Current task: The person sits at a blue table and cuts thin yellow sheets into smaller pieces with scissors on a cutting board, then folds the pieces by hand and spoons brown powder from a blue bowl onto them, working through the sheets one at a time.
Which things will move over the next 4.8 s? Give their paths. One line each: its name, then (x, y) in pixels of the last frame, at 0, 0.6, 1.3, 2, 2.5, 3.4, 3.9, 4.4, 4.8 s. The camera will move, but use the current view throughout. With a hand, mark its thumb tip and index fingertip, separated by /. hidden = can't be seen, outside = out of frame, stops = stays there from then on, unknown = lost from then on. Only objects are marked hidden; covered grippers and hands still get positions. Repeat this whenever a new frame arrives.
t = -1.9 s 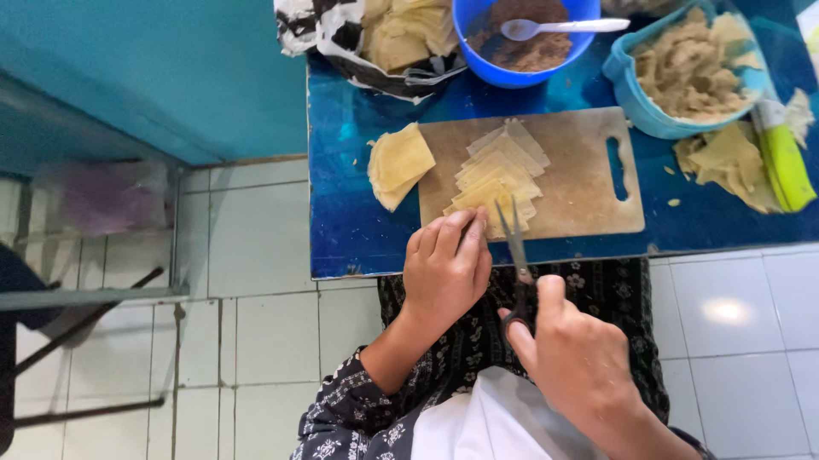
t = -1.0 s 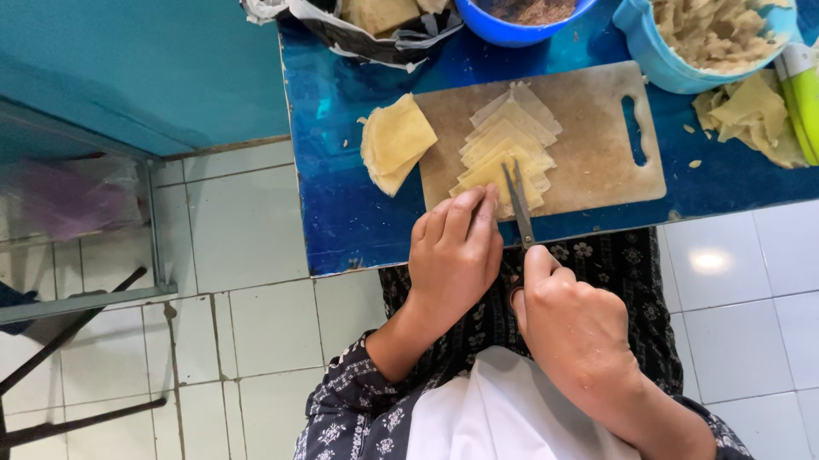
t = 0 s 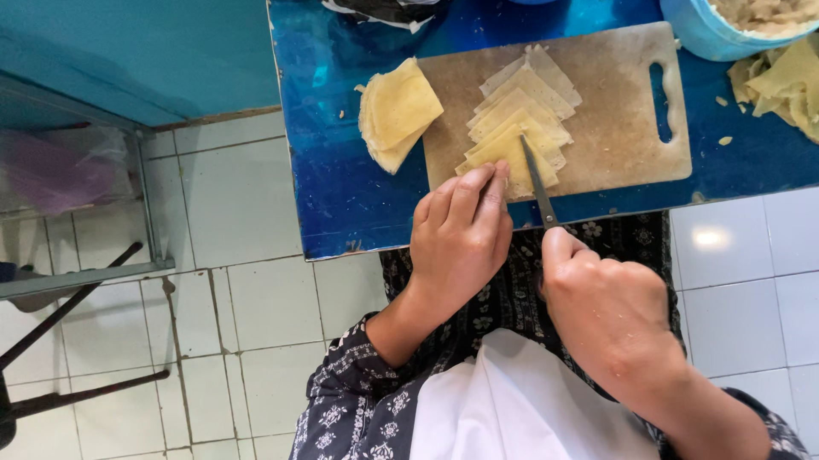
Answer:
black-handled scissors: (548, 216) (765, 165) outside outside stops
thin yellow pastry piece: (508, 156) (508, 156) (508, 156) (508, 156) (508, 156) (508, 156) (508, 156) (536, 150) (620, 146)
left hand: (497, 205)/(501, 161) (499, 205)/(505, 159) (514, 189)/(519, 158) (455, 237)/(457, 226) (451, 390)/(449, 395) (442, 387)/(440, 401) (428, 198)/(416, 205) (510, 120)/(496, 123) (506, 134)/(490, 132)
right hand: (561, 273)/(573, 269) (706, 212)/(757, 193) (815, 56)/outside (612, 127)/(586, 104) outside (762, 176)/(757, 154) (584, 186)/(568, 167) (593, 187)/(574, 165) (680, 157)/(675, 135)

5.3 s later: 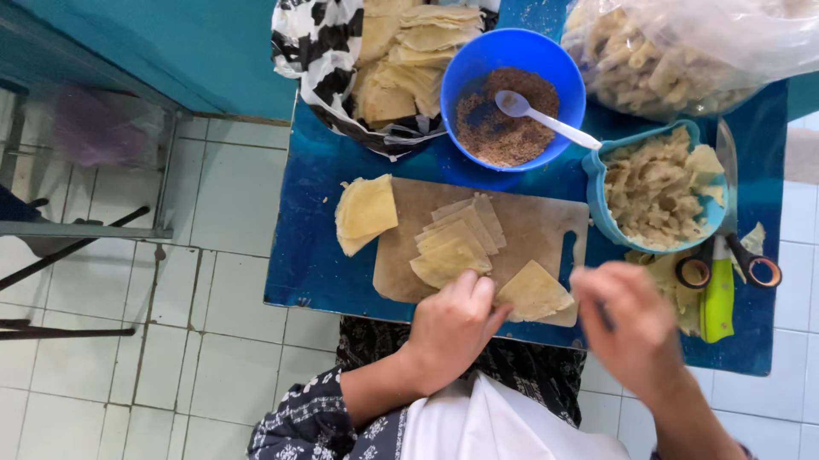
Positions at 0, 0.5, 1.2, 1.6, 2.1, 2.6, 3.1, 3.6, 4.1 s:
white plastic spoon: (546, 120) (532, 100) (539, 133) (533, 142) (591, 133) (605, 322) (551, 349) (616, 160) (554, 145)
left hand: (507, 310)/(488, 300) (509, 308)/(506, 296) (505, 305)/(502, 299) (499, 299)/(508, 278) (498, 297)/(504, 273) (495, 303)/(500, 272) (496, 298)/(504, 256) (511, 300)/(515, 257) (517, 310)/(513, 301)
right hand: (579, 282)/(583, 268) (522, 81)/(527, 73) (543, 130)/(537, 124) (533, 139)/(528, 137) (633, 126)/(617, 122) (641, 336)/(625, 321) (563, 386)/(560, 383) (661, 155)/(635, 158) (561, 286)/(575, 283)

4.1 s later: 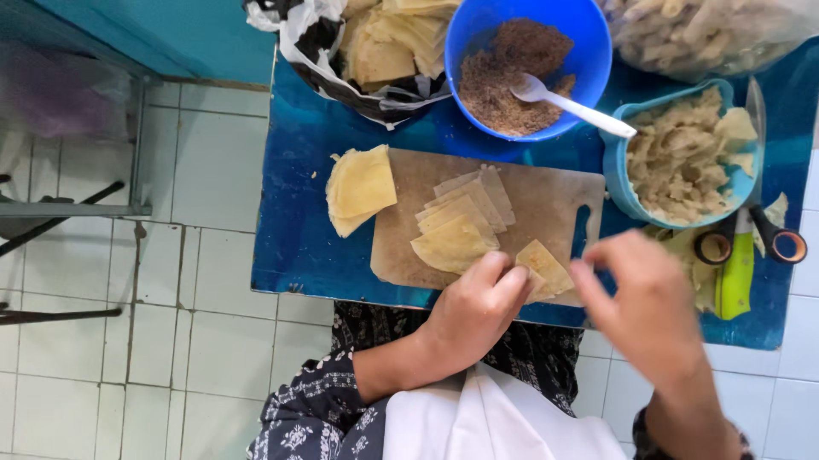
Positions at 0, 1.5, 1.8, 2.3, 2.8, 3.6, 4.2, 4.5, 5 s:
thin yellow pastry piece: (543, 271) (538, 261) (538, 262) (540, 252) (536, 253) (530, 233) hidden hidden hidden
thin yellow pastry piece: (450, 244) (450, 244) (450, 244) (450, 244) (450, 244) (450, 244) (450, 244) (459, 251) (525, 258)
left hand: (526, 289)/(523, 280) (523, 286)/(521, 277) (516, 293)/(521, 278) (531, 289)/(543, 268) (517, 282)/(531, 260) (431, 239)/(419, 185) (439, 214)/(433, 208) (437, 220)/(434, 213) (489, 262)/(482, 256)
right hand: (574, 262)/(590, 259) (546, 290)/(551, 279) (546, 283)/(554, 275) (542, 287)/(545, 272) (546, 275)/(549, 261) (537, 239)/(539, 217) (658, 164)/(641, 158) (510, 294)/(496, 277) (563, 286)/(567, 265)

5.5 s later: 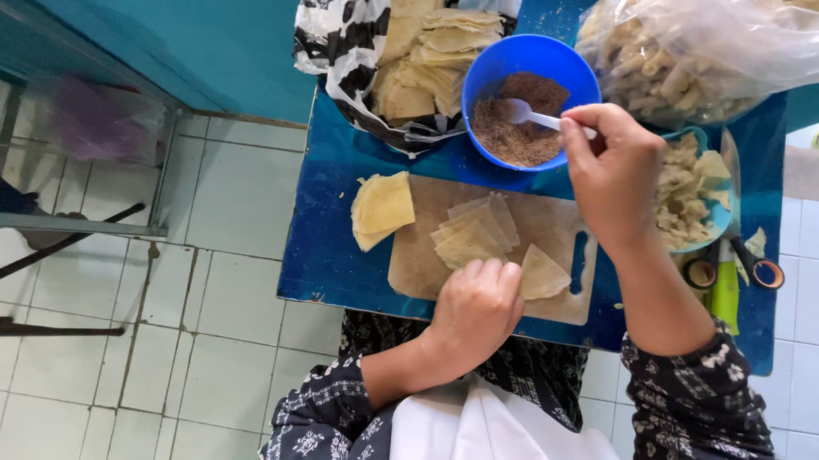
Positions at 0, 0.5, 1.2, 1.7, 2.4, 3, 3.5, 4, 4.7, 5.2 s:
white plastic spoon: (548, 121) (539, 127) (596, 212) (558, 330) (549, 135) stops
thin yellow pastry piece: (543, 275) (528, 276) (525, 281) (527, 282) (539, 280) (528, 278) (524, 273) (529, 274) stops
left hand: (513, 293)/(510, 285) (509, 290)/(501, 288) (497, 292)/(499, 272) (500, 293)/(500, 262) (521, 297)/(516, 287) (520, 293)/(515, 283) (508, 307)/(519, 286) (520, 317)/(524, 287) (522, 287)/(517, 282) (511, 303)/(522, 288)
right hand: (568, 121)/(569, 121) (569, 124)/(567, 124) (648, 215)/(642, 218) (591, 370)/(592, 365) (577, 169)/(578, 158) (556, 290)/(555, 274) (560, 311)/(541, 290) (545, 312)/(543, 287) (538, 291)/(543, 285) (535, 303)/(539, 291)

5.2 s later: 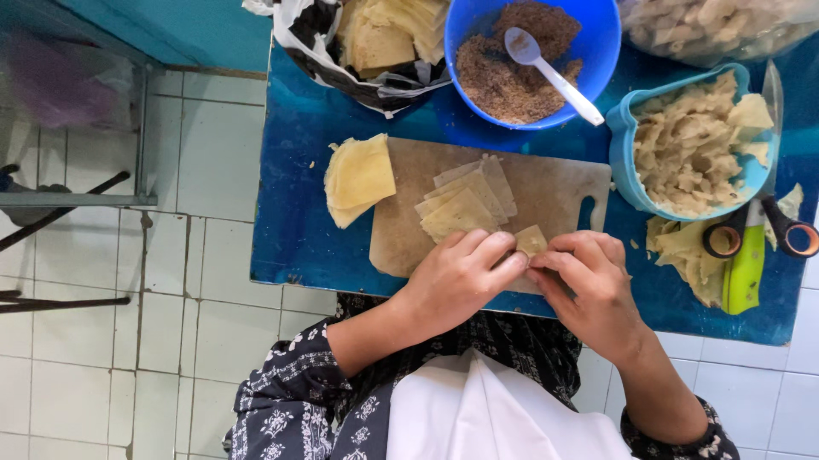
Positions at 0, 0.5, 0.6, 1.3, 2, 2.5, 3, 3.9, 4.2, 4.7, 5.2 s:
white plastic spoon: (554, 77) (554, 77) (554, 77) (554, 77) (554, 77) (554, 77) (554, 77) (554, 77) (554, 77) (554, 77) (547, 59)
thin yellow pastry piece: (457, 215) (457, 215) (457, 215) (457, 215) (457, 215) (457, 215) (457, 215) (457, 215) (462, 218) (519, 247) (532, 249)
left hand: (506, 276)/(518, 260) (520, 255)/(508, 247) (517, 261)/(509, 245) (502, 276)/(514, 258) (505, 276)/(513, 259) (506, 259)/(514, 245) (507, 250)/(522, 218) (437, 197)/(433, 186) (437, 196)/(434, 190) (492, 249)/(484, 238) (497, 254)/(504, 245)
right hand: (533, 273)/(538, 261) (535, 262)/(541, 252) (536, 268)/(538, 257) (539, 272)/(536, 260) (538, 272)/(541, 261) (537, 262)/(536, 248) (539, 258)/(542, 227) (718, 70)/(699, 43) (505, 267)/(487, 236) (545, 284)/(542, 268) (559, 76)/(571, 65)

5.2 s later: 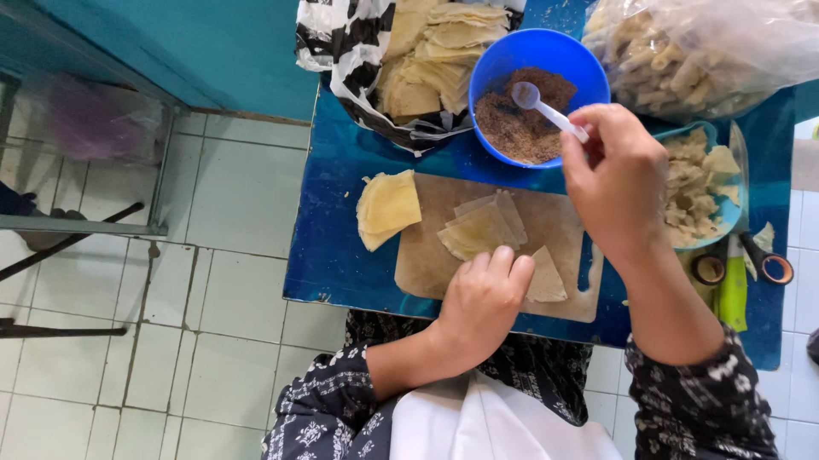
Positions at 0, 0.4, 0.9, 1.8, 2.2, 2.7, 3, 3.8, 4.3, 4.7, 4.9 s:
white plastic spoon: (554, 116) (530, 138) (614, 203) (592, 261) (541, 132) stops
thin yellow pastry piece: (545, 277) (538, 276) (536, 280) (540, 281) (539, 280) (535, 276) (530, 271) (537, 266) stops
left hand: (512, 282)/(519, 273) (505, 283)/(514, 268) (506, 283)/(508, 260) (516, 287)/(527, 253) (517, 287)/(519, 273) (519, 288)/(518, 278) (519, 290)/(521, 259) (515, 284)/(524, 274) (519, 285)/(517, 278) (521, 267)/(515, 256) (516, 277)/(528, 262)
right hand: (566, 130)/(576, 121) (551, 140)/(544, 134) (688, 218)/(665, 215) (618, 317)/(617, 310) (590, 135)/(610, 99) (554, 295)/(560, 282) (540, 286)/(546, 269) (541, 285)/(542, 279) (539, 293)/(542, 281) (538, 281)/(539, 269) (532, 279)/(539, 268)

